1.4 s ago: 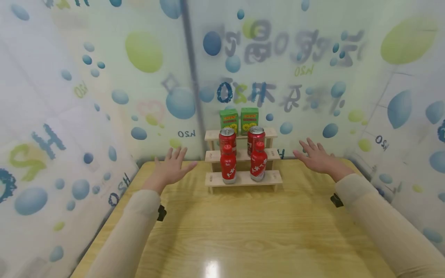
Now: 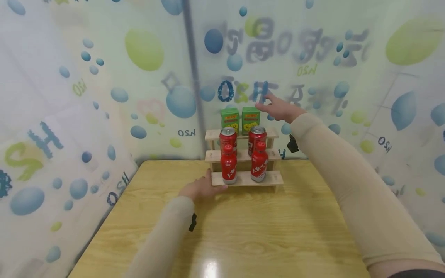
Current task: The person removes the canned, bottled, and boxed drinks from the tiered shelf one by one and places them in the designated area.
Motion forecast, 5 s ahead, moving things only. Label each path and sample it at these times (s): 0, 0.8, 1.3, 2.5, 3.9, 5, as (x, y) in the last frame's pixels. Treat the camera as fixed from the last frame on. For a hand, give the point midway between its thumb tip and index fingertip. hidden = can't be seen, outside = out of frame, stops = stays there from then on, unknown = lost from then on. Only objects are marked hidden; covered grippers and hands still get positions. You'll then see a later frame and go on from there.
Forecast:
green drink carton: (250, 119) (251, 120) (267, 121) (290, 145) (289, 158) (288, 164)
right hand: (256, 100) (247, 113) (263, 112) (290, 134) (291, 147) (288, 123)

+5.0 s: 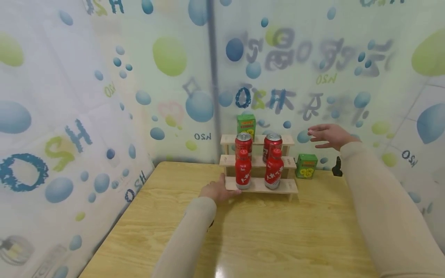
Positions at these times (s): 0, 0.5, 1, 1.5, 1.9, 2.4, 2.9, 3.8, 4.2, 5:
green drink carton: (246, 126) (246, 126) (246, 126) (246, 126) (246, 126) (246, 126) (246, 126) (248, 123) (261, 109) (320, 114)
right hand: (305, 130) (291, 115) (270, 110) (251, 108) (245, 109) (244, 112) (243, 117) (249, 113) (263, 99) (325, 103)

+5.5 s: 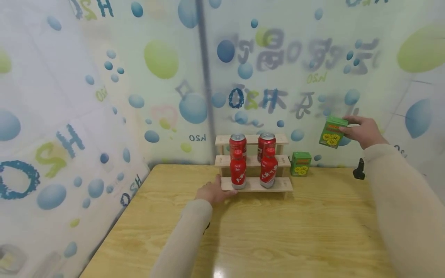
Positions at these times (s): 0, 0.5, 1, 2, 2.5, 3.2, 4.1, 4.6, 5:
green drink carton: (333, 132) (330, 152) (326, 166) (325, 165) (325, 164) (324, 157) stops
right hand: (338, 121) (333, 142) (329, 158) (327, 155) (326, 154) (299, 122) (261, 137) stops

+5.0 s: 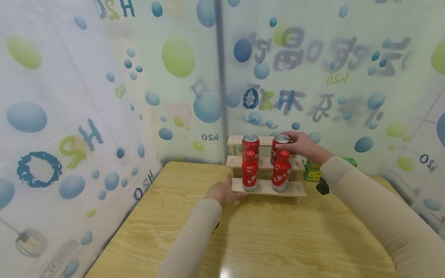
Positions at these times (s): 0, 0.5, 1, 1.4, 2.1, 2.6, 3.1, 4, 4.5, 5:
red drink can: (280, 146) (284, 147) (293, 151) (299, 153) (324, 160) (330, 173) (328, 178) (322, 181) stops
right hand: (273, 140) (278, 141) (284, 142) (291, 143) (319, 149) (325, 162) (323, 168) stops

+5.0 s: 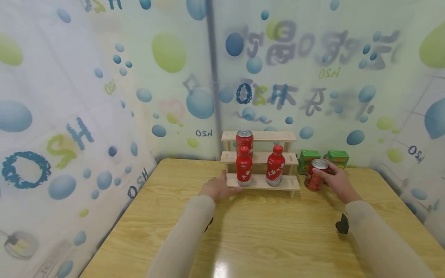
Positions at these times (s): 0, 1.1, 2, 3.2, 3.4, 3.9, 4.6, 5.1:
red drink can: (244, 141) (244, 141) (244, 141) (249, 136) (259, 133) (297, 127) (343, 143) (348, 159)
right hand: (314, 163) (292, 121) (240, 127) (242, 124) (252, 119) (290, 111) (338, 126) (346, 143)

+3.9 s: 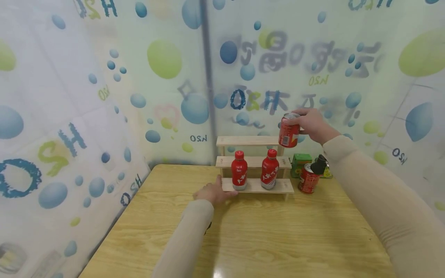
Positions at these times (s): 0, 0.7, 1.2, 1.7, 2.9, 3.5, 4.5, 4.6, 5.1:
red drink can: (289, 130) (332, 145) (338, 161) (338, 175) (338, 182) stops
right hand: (283, 116) (327, 130) (336, 146) (336, 160) (336, 168) (336, 167) (312, 143) (305, 144) (275, 157)

